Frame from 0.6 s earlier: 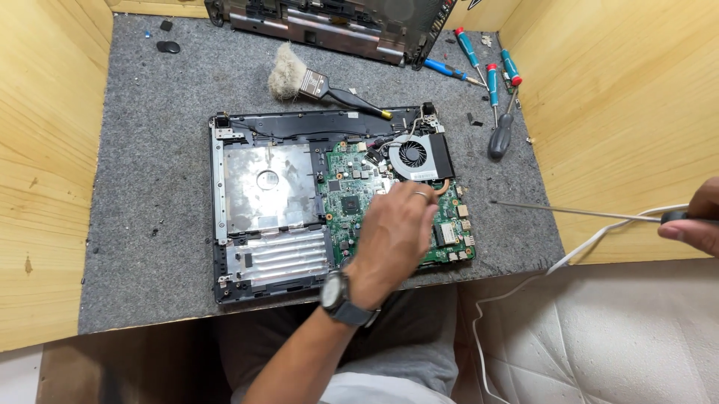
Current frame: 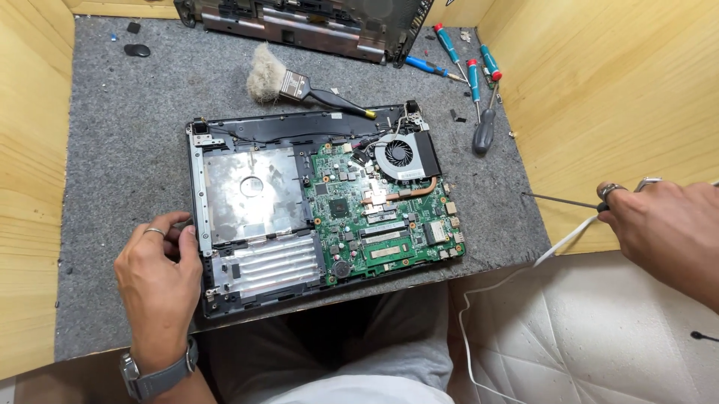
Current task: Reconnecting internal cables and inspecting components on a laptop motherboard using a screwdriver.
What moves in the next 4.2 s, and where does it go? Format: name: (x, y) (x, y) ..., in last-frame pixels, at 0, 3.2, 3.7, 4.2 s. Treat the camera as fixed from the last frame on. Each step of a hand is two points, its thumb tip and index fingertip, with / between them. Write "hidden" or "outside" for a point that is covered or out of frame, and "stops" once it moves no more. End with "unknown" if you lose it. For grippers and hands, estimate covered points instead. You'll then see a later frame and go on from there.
long black-handled screwdriver: (600, 208) hidden hidden (541, 274)
open laptop with exposed motherboard: (326, 209) (340, 201) stops
left hand: (188, 232)/(188, 219) (385, 245)/(400, 234) (346, 267)/(351, 250) (361, 232)/(366, 204)

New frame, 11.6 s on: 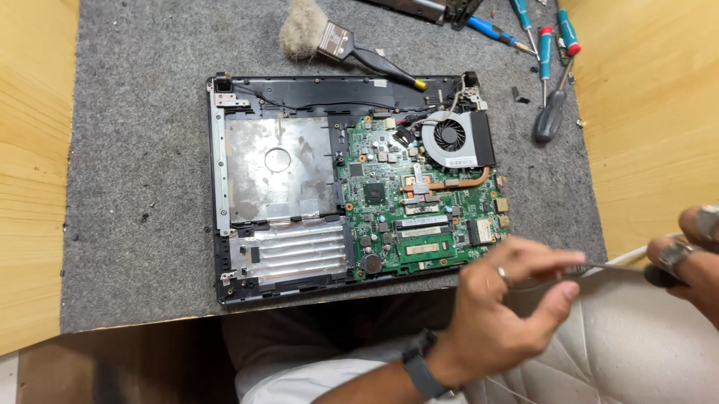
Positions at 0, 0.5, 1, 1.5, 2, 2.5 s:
long black-handled screwdriver: hidden (609, 240) (629, 252) (684, 232) (640, 253) (647, 250)
left hand: (582, 295)/(593, 270) (563, 250)/(626, 248) (579, 265)/(660, 239) (592, 267)/(628, 266) (576, 262)/(623, 270) (578, 268)/(595, 257)

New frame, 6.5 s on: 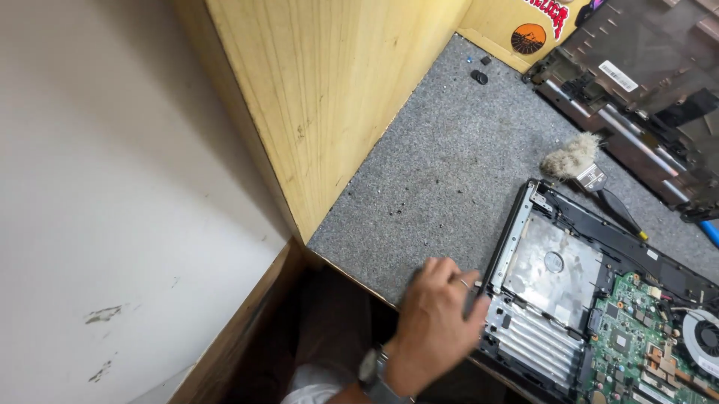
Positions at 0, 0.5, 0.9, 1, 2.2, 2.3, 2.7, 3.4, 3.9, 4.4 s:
open laptop with exposed motherboard: (612, 316) (612, 316) (585, 308) (582, 307) (633, 327) stops
left hand: (487, 294)/(472, 271) (460, 215)/(458, 213) (487, 197)/(477, 201) (498, 203)/(489, 208) outside outside (610, 385)/(611, 384) (605, 384)/(607, 383) (611, 387)/(608, 384) (615, 344)/(614, 342)

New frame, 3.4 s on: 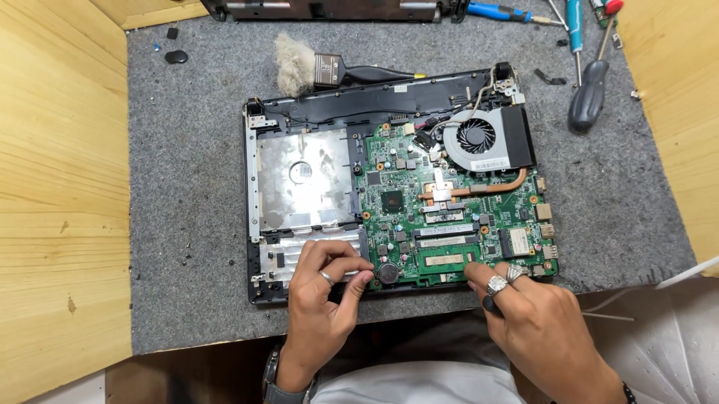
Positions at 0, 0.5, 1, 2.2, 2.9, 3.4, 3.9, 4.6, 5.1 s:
long black-handled screwdriver: (492, 303) (488, 289) (489, 281) (543, 135) (460, 106) (466, 114) (511, 101) (511, 104) (485, 106)
tiny screw: hidden hidden hidden hidden hidden (361, 198) (337, 187) (321, 188) (271, 172)
left hand: (368, 268)/(370, 266) (369, 270)/(369, 267) (361, 225)/(366, 221) (353, 221)/(362, 198) (366, 212)/(376, 190) (365, 209)/(366, 200) (334, 192)/(339, 187) (322, 196)/(329, 187) (279, 179)/(291, 159)
right hand: (483, 293)/(470, 272) (482, 294)/(482, 281) (477, 281)/(485, 284) (637, 103)/(659, 132) outside/(546, 2) outside/(586, 10) outside/(643, 55) outside/(636, 59) (620, 15)/(600, 78)

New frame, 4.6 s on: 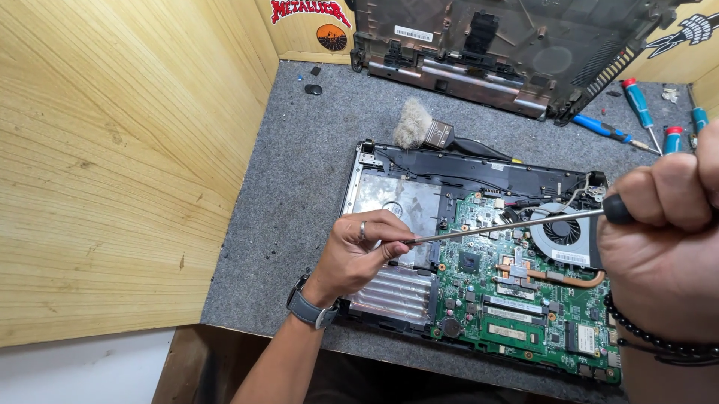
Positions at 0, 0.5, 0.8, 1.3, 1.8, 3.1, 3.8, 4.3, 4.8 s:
long black-handled screwdriver: (607, 210) (579, 206) (467, 180) (455, 212) (459, 219) (459, 212) (557, 189) (612, 215) (604, 212)
tiny screw: (409, 241) (372, 219) (311, 187) (310, 188) (313, 191) (328, 181) (400, 228) (448, 266) (445, 262)
left hand: (410, 249)/(416, 243) (378, 226)/(391, 211) (309, 193)/(320, 176) (304, 192)/(315, 175) (313, 197)/(325, 179) (325, 205)/(342, 173) (401, 231)/(415, 212) (430, 285)/(442, 242) (428, 285)/(442, 242)
right hand: outside (712, 165)/(690, 206) (583, 143)/(534, 159) (487, 238)/(469, 194) (478, 238)/(473, 217) (473, 228)/(475, 212) (574, 195)/(556, 175) (641, 219)/(609, 192) (627, 218)/(598, 190)

